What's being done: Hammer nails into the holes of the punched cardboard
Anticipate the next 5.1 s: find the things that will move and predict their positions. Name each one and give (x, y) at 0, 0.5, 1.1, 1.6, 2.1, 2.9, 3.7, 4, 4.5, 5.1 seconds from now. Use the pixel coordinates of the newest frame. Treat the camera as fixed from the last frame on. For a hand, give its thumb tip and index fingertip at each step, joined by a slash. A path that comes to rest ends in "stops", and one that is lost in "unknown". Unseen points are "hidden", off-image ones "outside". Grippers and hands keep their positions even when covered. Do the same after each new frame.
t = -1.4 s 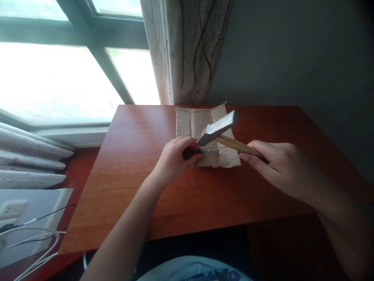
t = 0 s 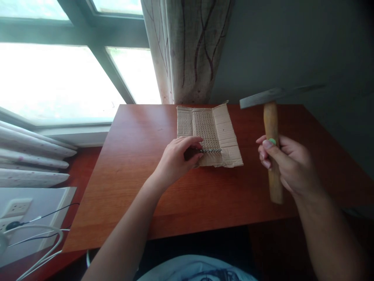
wooden-handled hammer: (272, 131) (266, 151) (252, 149) (249, 148) (248, 147) (249, 139) stops
punched cardboard sheet: (209, 136) (209, 136) (209, 136) (209, 136) (209, 136) (209, 136) (226, 129) (269, 121) (272, 123) (273, 123)
left hand: (200, 154)/(202, 142) (198, 152)/(202, 143) (199, 152)/(202, 144) (199, 152)/(202, 144) (198, 152)/(202, 144) (179, 136)/(180, 130) (212, 141)/(209, 135) (253, 131)/(249, 127) (262, 132)/(258, 125) (219, 134)/(217, 139)
right hand: (263, 141)/(258, 144) (255, 152)/(258, 141) (246, 148)/(248, 139) (244, 148)/(246, 139) (244, 146)/(245, 138) (243, 141)/(244, 135) (252, 133)/(240, 127) (291, 128)/(278, 122) unknown

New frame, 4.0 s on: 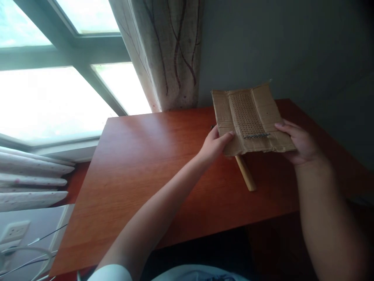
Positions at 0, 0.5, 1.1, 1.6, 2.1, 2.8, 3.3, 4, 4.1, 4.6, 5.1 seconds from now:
left hand: (234, 133)/(231, 129) (247, 132)/(244, 125) (203, 139)/(203, 143) (183, 140)/(189, 145) (186, 146)/(190, 145) (189, 148)/(187, 152) (188, 151)/(191, 151) (189, 150)/(186, 154) (189, 150)/(187, 153) (189, 150)/(184, 154) (188, 151)/(181, 155)

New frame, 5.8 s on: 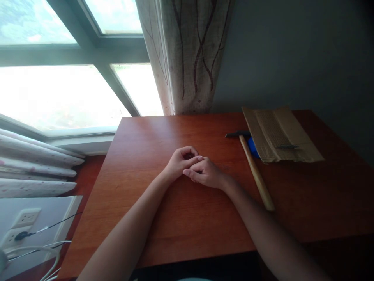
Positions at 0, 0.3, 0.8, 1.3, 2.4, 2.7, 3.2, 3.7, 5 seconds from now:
left hand: (204, 159)/(198, 160) (204, 160)/(203, 157) (204, 159)/(200, 158) (204, 159)/(196, 160) (203, 156)/(207, 155) (203, 157)/(205, 155) (204, 159)/(207, 154) (200, 158)/(201, 157) (197, 157)/(199, 156)
right hand: (183, 173)/(197, 182) (183, 173)/(196, 183) (183, 172)/(194, 183) (183, 173)/(195, 183) (187, 169)/(195, 183) (189, 164)/(195, 181) (192, 165)/(193, 180) (194, 160)/(193, 175) (198, 152)/(192, 153)

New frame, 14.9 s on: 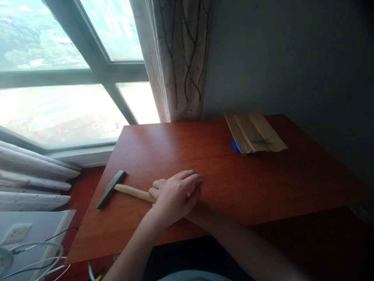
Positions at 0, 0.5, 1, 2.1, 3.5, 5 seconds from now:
punched cardboard sheet: (254, 133) (254, 133) (253, 132) (160, 135) stops
blue plastic container: (236, 146) (236, 146) (235, 147) (162, 156) hidden hidden
dark metal nail: hidden hidden hidden hidden (150, 142) (146, 179)

